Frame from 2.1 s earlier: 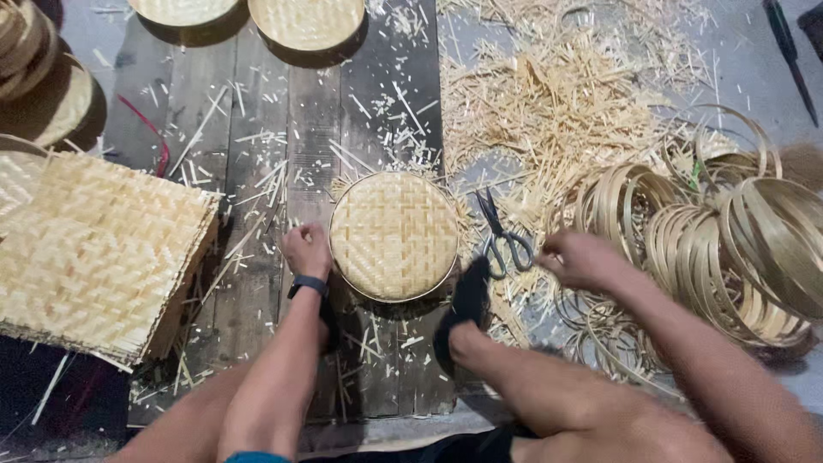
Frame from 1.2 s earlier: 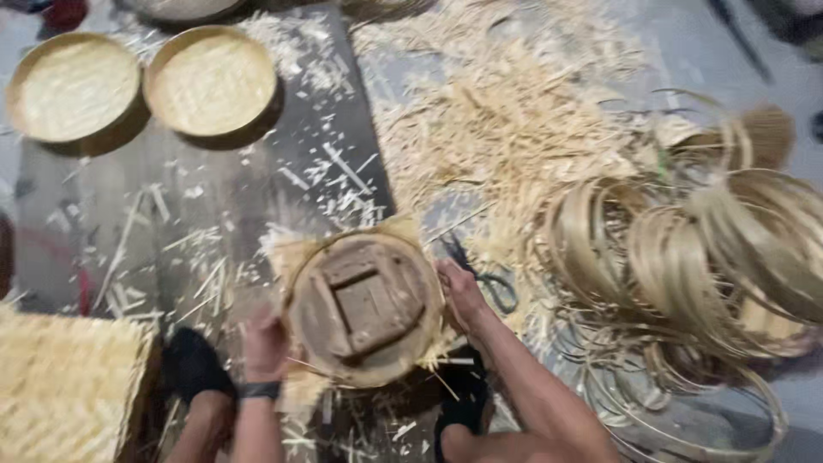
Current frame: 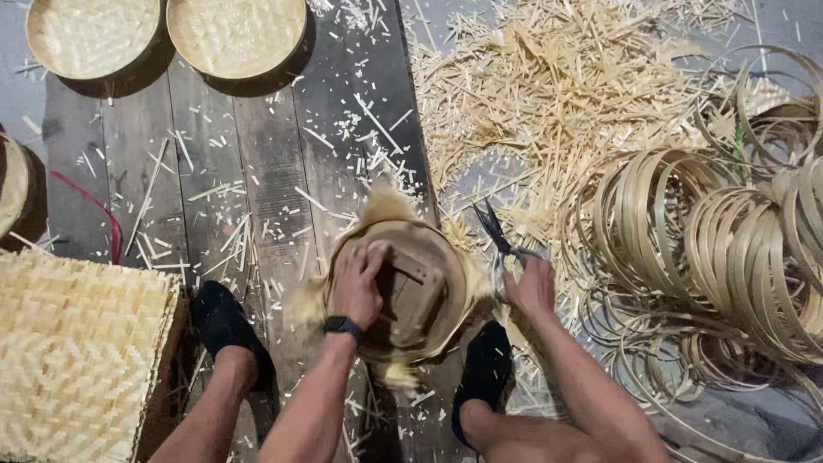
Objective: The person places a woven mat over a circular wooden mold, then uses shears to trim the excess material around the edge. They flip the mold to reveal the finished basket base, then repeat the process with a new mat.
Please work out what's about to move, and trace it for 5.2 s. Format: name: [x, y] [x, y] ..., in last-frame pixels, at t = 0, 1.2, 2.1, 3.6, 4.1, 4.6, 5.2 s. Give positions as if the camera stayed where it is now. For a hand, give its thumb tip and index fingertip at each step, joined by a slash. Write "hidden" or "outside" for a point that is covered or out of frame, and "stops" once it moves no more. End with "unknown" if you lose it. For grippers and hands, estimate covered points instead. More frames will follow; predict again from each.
metal shears: [505, 250] [470, 251] [463, 245] [470, 257] [490, 264] [477, 260] [452, 253]
left hand: [375, 289]/[382, 245] [438, 284]/[402, 255] [427, 322]/[415, 275] [429, 334]/[416, 270] [431, 321]/[400, 268] [442, 310]/[403, 274] [437, 343]/[415, 286]
right hand: [507, 276]/[528, 257] [476, 264]/[491, 250] [472, 262]/[490, 270] [491, 277]/[500, 271] [501, 258]/[495, 262] [505, 258]/[500, 254] [467, 271]/[468, 267]

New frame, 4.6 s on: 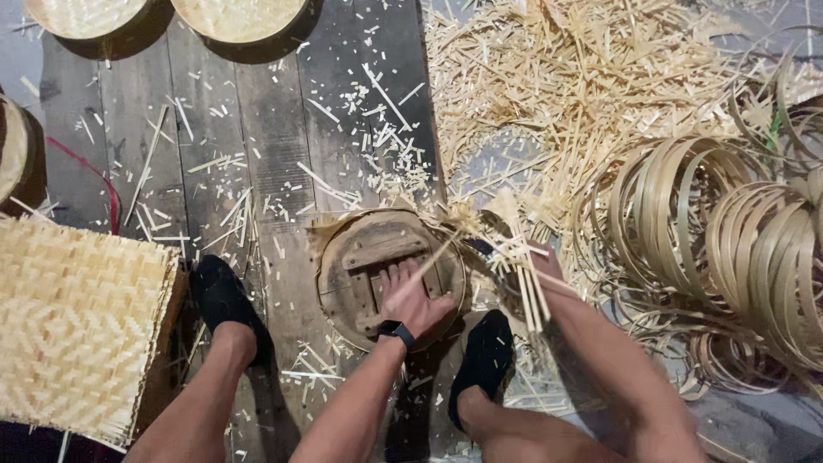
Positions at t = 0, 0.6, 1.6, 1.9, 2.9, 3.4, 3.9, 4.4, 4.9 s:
round wooden mold: [390, 278] [397, 283] [394, 286] [392, 286] [397, 288] [396, 289] [393, 291] [393, 291] [400, 298]
round woven bamboo tray: [390, 278] [397, 283] [394, 286] [392, 286] [397, 288] [396, 289] [393, 291] [393, 291] [396, 298]
metal shears: [486, 250] [461, 240] [455, 233] [478, 249] [458, 236] [455, 239] [552, 261] [573, 201] [534, 237]
left hand: [448, 298]/[409, 260] [442, 332]/[421, 273] [417, 345]/[418, 287] [431, 286]/[386, 250] [434, 324]/[419, 261] [418, 336]/[429, 272] [415, 338]/[431, 279] [419, 321]/[427, 278] [429, 227]/[420, 224]
right hand: [516, 248]/[512, 243] [477, 258]/[478, 254] [480, 256]/[489, 258] [487, 263]/[498, 249] [489, 259]/[502, 249] [475, 252]/[483, 235] [543, 268]/[552, 277] [556, 203]/[564, 220] [458, 282]/[463, 283]

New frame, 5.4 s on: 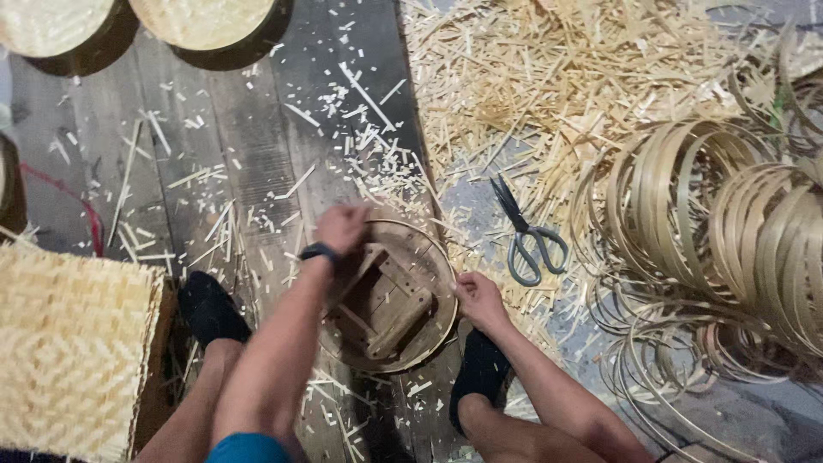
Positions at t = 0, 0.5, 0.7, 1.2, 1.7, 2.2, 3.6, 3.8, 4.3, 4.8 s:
round wooden mold: [385, 297] [387, 294] [387, 289] [389, 254] [382, 254] [421, 248] [376, 263] stops
round woven bamboo tray: [385, 297] [380, 298] [377, 295] [374, 264] [369, 265] [381, 254] [101, 12] stops
square woven bamboo mat: [72, 350] [72, 350] [72, 350] [72, 350] [72, 350] [72, 350] [72, 350] [50, 333] [68, 326] [48, 332]
left hand: [370, 211]/[364, 226] [326, 253]/[319, 252] [321, 302]/[323, 306] [372, 321]/[368, 320] [365, 314]/[364, 318] [368, 314]/[345, 274] [205, 289]/[154, 278] [169, 335]/[131, 339] [191, 310]/[161, 307] [122, 306]/[133, 307]
right hand: [453, 287]/[457, 283] [450, 296]/[454, 295] [450, 300]/[454, 295] [454, 282]/[453, 278] [435, 280]/[461, 247] [406, 282]/[414, 269] [463, 274]/[457, 275] [467, 286]/[463, 288] [465, 293]/[464, 300] [466, 295]/[464, 299]

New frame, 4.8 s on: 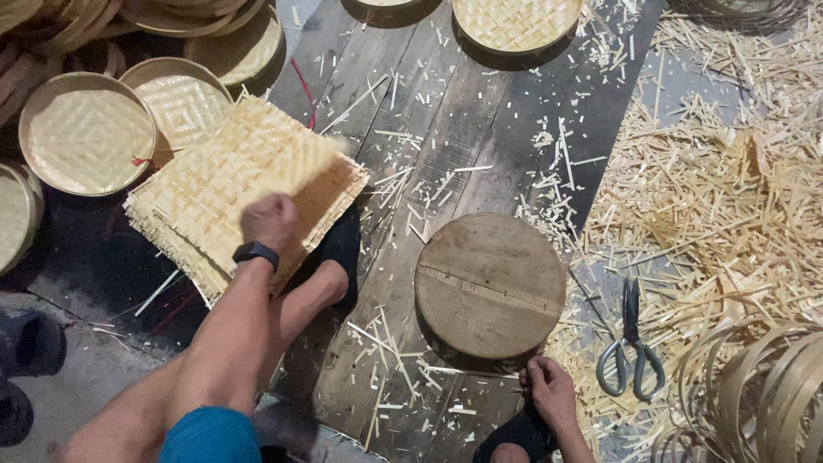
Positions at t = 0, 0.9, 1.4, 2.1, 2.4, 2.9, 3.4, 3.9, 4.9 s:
square woven bamboo mat: [242, 186] [488, 276] [493, 259] [487, 261] [480, 263] [488, 256] [477, 262] [492, 247] [486, 255]
left hand: [286, 200]/[288, 205] [420, 258]/[410, 257] [418, 263]/[410, 262] [422, 259]/[412, 249] [458, 295]/[461, 258] [457, 320]/[472, 266] [456, 321]/[469, 267] [464, 317]/[474, 257] [465, 318]/[473, 260]
right hand: [531, 362]/[526, 365] [545, 317]/[555, 315] [476, 305]/[489, 269] [477, 308]/[489, 273] [474, 308]/[484, 274] outside outside outside outside

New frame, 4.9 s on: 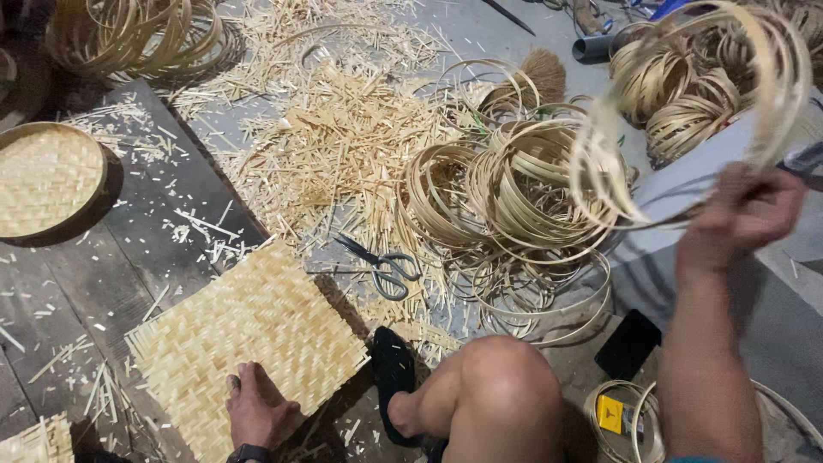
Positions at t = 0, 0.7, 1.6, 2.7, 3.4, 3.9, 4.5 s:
square woven bamboo mat: [247, 350] [247, 356] [268, 339] stops
thin bamboo hoop: [682, 118] [653, 160] [250, 309] [236, 320] [199, 314] [252, 343] [249, 343]
left hand: [292, 404]/[246, 364] [293, 409]/[249, 369] [128, 354]/[158, 357] [102, 381]/[139, 369] [87, 409]/[123, 419] [132, 393]/[152, 408] [165, 397]/[161, 392]
right hand: [721, 174]/[727, 178] [576, 210]/[581, 211] [300, 212]/[300, 239] [316, 239]/[307, 227] [317, 268]/[305, 294] [311, 248]/[308, 277] [310, 295]/[308, 280]

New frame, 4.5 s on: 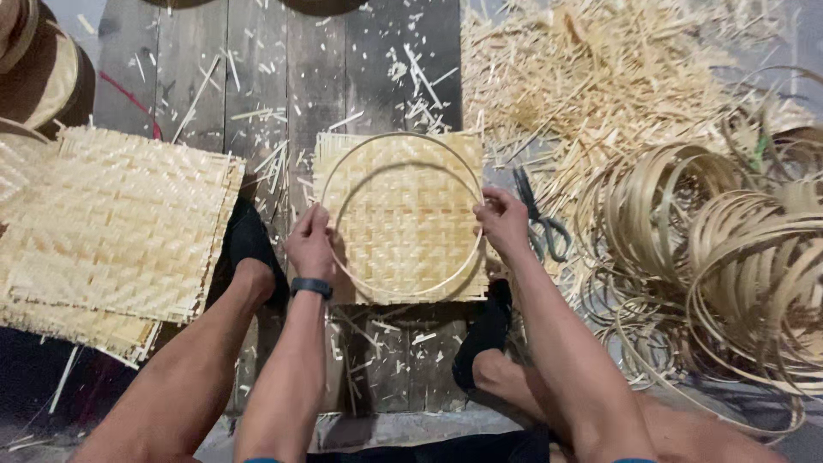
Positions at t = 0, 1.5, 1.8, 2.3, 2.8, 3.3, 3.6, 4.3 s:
square woven bamboo mat: [401, 216] [401, 216] [398, 225] [407, 225] [402, 237] [399, 247] [394, 247] [406, 249]
thin bamboo hoop: [403, 213] [401, 219] [402, 229] [408, 216] [402, 225] [400, 241] [395, 241] [406, 246]
left hand: [322, 211]/[318, 204] [329, 235]/[322, 231] [339, 204]/[328, 192] [396, 152]/[396, 149] [397, 147]/[391, 162] [400, 161]/[381, 179] [399, 163]/[382, 180] [348, 164]/[339, 152]
right hand: [476, 207]/[482, 193] [470, 214]/[475, 208] [415, 258]/[427, 221] [375, 296]/[373, 260] [414, 159]/[412, 158] [443, 177]/[441, 193] [442, 185]/[447, 199] [362, 156]/[363, 165]

